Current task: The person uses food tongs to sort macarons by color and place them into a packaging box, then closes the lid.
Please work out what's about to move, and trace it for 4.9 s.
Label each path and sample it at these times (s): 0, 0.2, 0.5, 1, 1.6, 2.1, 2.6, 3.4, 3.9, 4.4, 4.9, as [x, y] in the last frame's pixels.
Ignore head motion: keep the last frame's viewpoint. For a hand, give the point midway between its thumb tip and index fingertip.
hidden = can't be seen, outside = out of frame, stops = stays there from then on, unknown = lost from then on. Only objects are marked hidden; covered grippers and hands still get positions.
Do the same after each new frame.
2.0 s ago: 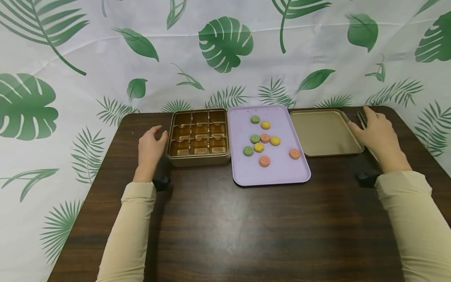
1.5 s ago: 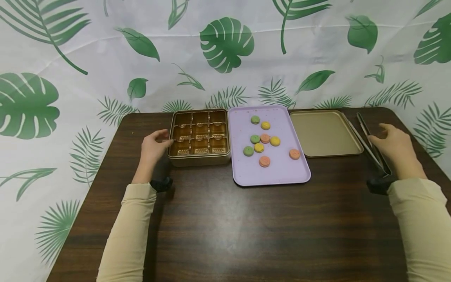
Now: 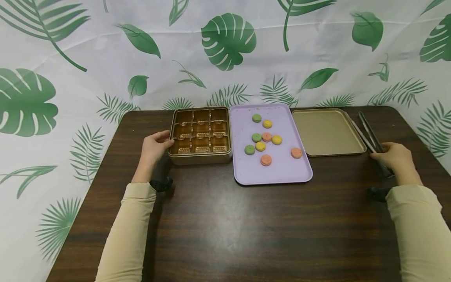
metal food tongs: hidden [370, 138] [372, 135] [367, 120] [335, 111] [309, 117] [293, 122] [284, 124] [284, 125] [284, 123] [287, 116]
green macaron: [256, 118] [256, 118] [256, 118] [256, 118] [256, 118] [256, 118] [256, 118] [256, 118] [257, 118] [258, 115] [261, 106]

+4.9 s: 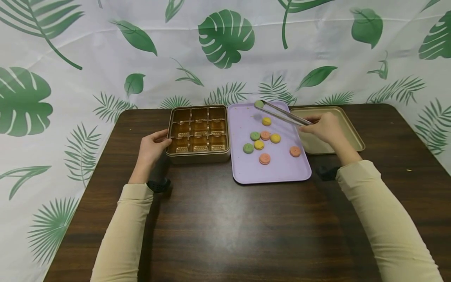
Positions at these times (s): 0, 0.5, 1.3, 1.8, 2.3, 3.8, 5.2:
metal food tongs: [286, 115] [280, 108] [252, 118] [248, 120] [247, 121] [283, 120] [286, 137]
green macaron: [259, 104] [251, 94] [223, 109] [219, 113] [218, 119] stops
right hand: [303, 123] [297, 116] [271, 124] [267, 126] [266, 126] [299, 128] [303, 141]

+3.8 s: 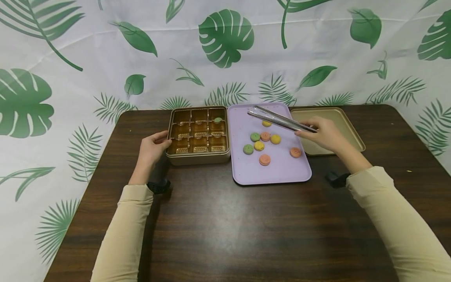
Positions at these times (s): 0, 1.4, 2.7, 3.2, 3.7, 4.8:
metal food tongs: [283, 121] [286, 138] [286, 137] [286, 134] [280, 124] [250, 130]
green macaron: [255, 137] [255, 137] [255, 137] [255, 131] [249, 114] [221, 125]
right hand: [299, 129] [303, 142] [301, 139] [301, 138] [297, 128] [268, 133]

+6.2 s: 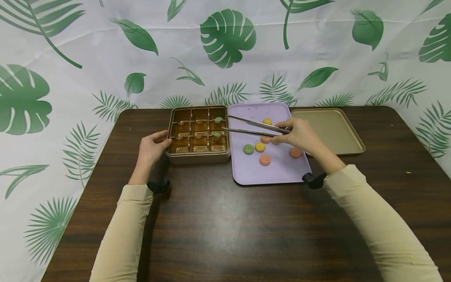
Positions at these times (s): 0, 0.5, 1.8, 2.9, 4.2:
metal food tongs: [259, 128] [268, 133] [278, 148] [278, 134] [252, 142]
green macaron: [248, 149] [248, 149] [249, 148] [246, 128] [220, 140]
right hand: [276, 133] [287, 138] [296, 150] [294, 139] [270, 144]

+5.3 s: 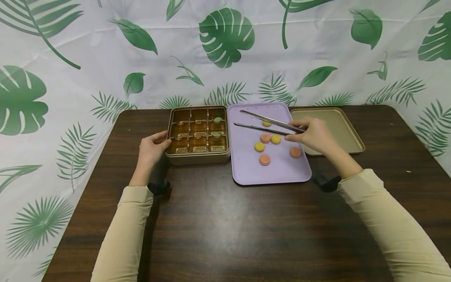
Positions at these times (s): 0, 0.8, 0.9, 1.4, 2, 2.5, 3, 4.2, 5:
metal food tongs: [270, 125] [289, 128] [290, 128] [291, 129] [292, 130] [290, 123] [273, 112] [233, 118] [233, 118]
yellow macaron: [266, 123] [266, 123] [266, 123] [266, 123] [267, 121] [264, 114] [244, 103] [204, 112] [200, 120]
right hand: [289, 131] [305, 133] [305, 134] [308, 136] [307, 136] [307, 130] [291, 117] [247, 121] [249, 122]

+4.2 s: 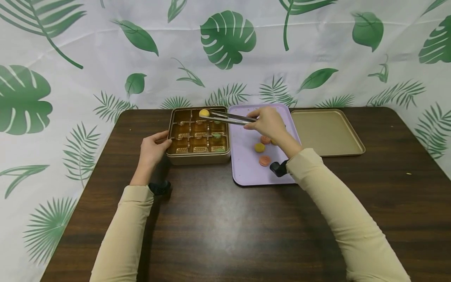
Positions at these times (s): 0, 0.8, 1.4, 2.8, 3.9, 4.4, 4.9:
metal food tongs: [233, 119] [234, 119] [261, 113] [305, 142] [307, 141] [302, 132] [289, 121]
yellow macaron: [276, 140] [276, 140] [276, 140] [276, 140] [277, 136] [272, 126] [258, 114]
right hand: [247, 122] [250, 122] [278, 120] [321, 144] [323, 143] [319, 135] [306, 124]

